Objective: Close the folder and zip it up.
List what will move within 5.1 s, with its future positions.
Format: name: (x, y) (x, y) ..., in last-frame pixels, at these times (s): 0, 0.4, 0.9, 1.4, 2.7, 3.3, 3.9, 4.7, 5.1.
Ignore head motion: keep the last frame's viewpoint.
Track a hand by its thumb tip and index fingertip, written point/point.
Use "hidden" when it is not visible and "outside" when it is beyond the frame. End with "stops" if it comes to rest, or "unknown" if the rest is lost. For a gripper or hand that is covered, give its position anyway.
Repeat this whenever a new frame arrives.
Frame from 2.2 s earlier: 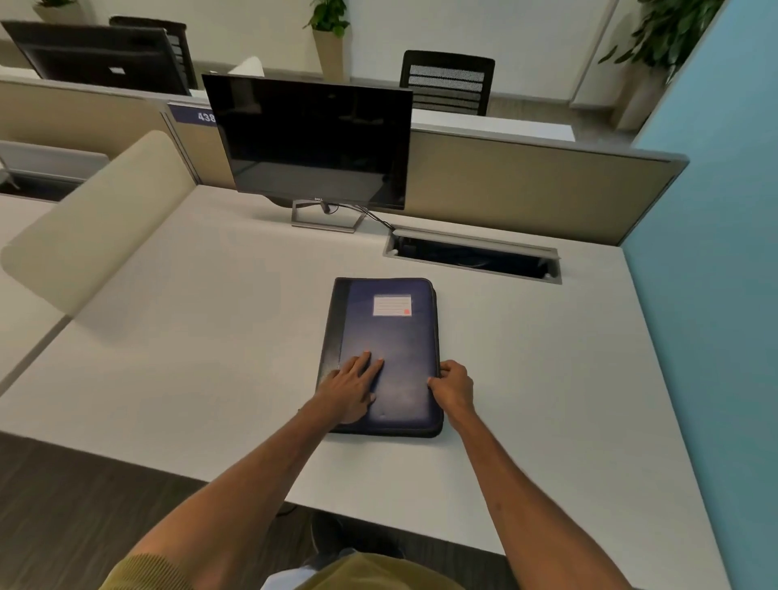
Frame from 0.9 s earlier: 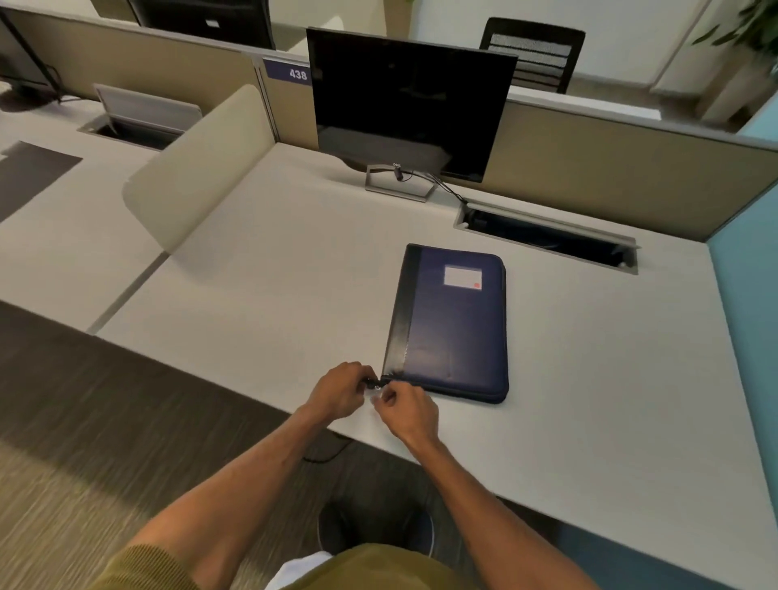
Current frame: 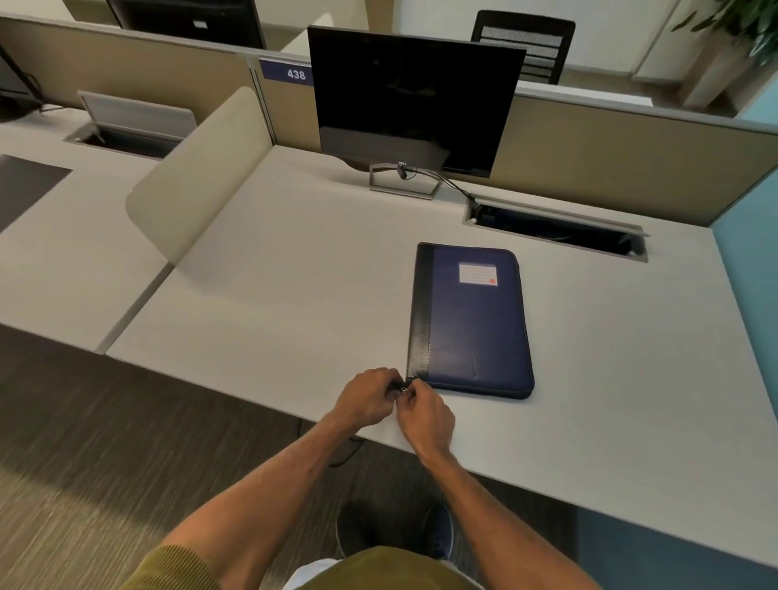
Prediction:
navy blue zippered folder: (470, 316) (470, 317) (470, 315) (472, 314) (441, 311) (436, 312) (438, 307) stops
left hand: (393, 390)/(398, 385) (380, 388)/(390, 378) (411, 383)/(427, 350) (411, 383)/(426, 348) (392, 360)/(373, 342) (395, 355)/(382, 367) (397, 350)/(385, 362) (399, 348)/(387, 358) (411, 344)/(384, 356)
right hand: (401, 393)/(406, 396) (415, 388)/(421, 393) (413, 387)/(422, 382) (418, 389)/(426, 386) (456, 405)/(457, 407) (435, 393)/(442, 393) (435, 393)/(441, 390) (474, 353)/(481, 353) (465, 354)/(471, 357)

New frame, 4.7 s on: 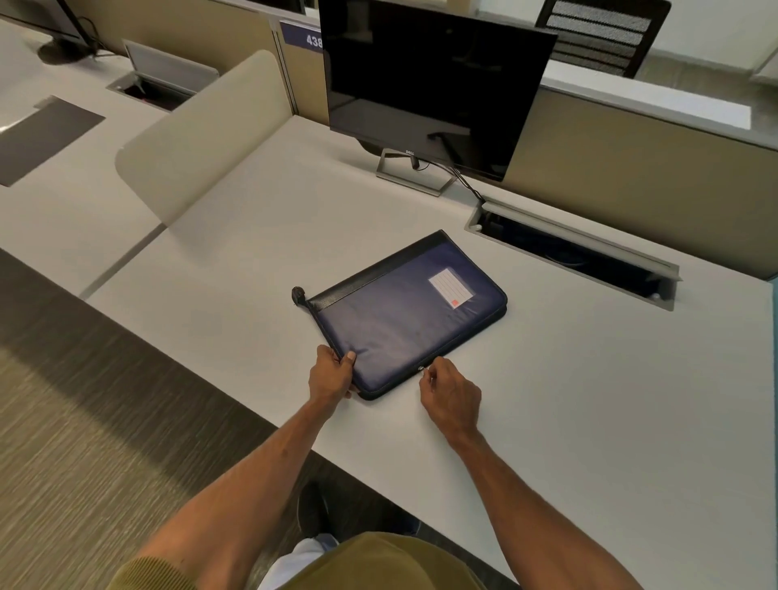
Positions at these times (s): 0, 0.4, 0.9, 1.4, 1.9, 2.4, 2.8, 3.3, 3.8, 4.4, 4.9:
left hand: (351, 353)/(337, 361) (364, 351)/(335, 358) (366, 355)/(338, 360) (349, 349)/(321, 354) (425, 330)/(419, 299) (488, 341)/(486, 302) (478, 338)/(476, 318) (481, 329)/(477, 318) (484, 303)/(486, 295) (485, 305)/(489, 296) (448, 260)/(428, 238)
right hand: (430, 375)/(436, 377) (419, 375)/(424, 379) (447, 361)/(453, 363) (502, 334)/(505, 338) (500, 332)/(502, 337) (500, 336)/(502, 338) (510, 326)/(515, 330) (503, 309)/(506, 310) (502, 311)/(504, 312) (500, 298)/(506, 302) (497, 290)/(501, 292)

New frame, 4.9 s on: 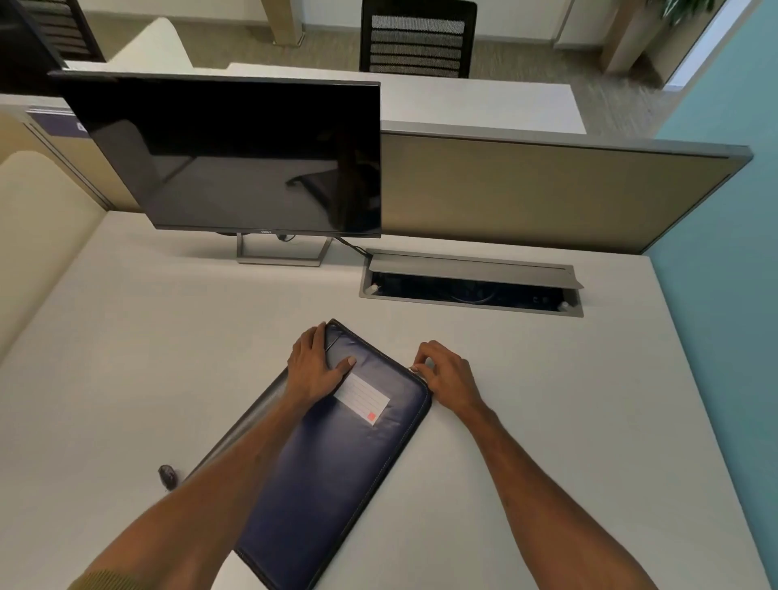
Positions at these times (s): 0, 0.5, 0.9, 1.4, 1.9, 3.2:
navy blue zippered folder: (316, 445) (318, 447) (317, 446) (316, 450) (310, 454) (389, 437)
left hand: (353, 355)/(322, 326) (355, 360)/(328, 329) (355, 358)/(328, 329) (354, 359)/(327, 332) (315, 388)/(296, 359) (343, 428)/(327, 392)
right hand: (417, 365)/(422, 368) (380, 339)/(384, 341) (359, 325)/(364, 326) (347, 320)/(352, 322) (389, 359)/(390, 378) (427, 436)/(457, 402)

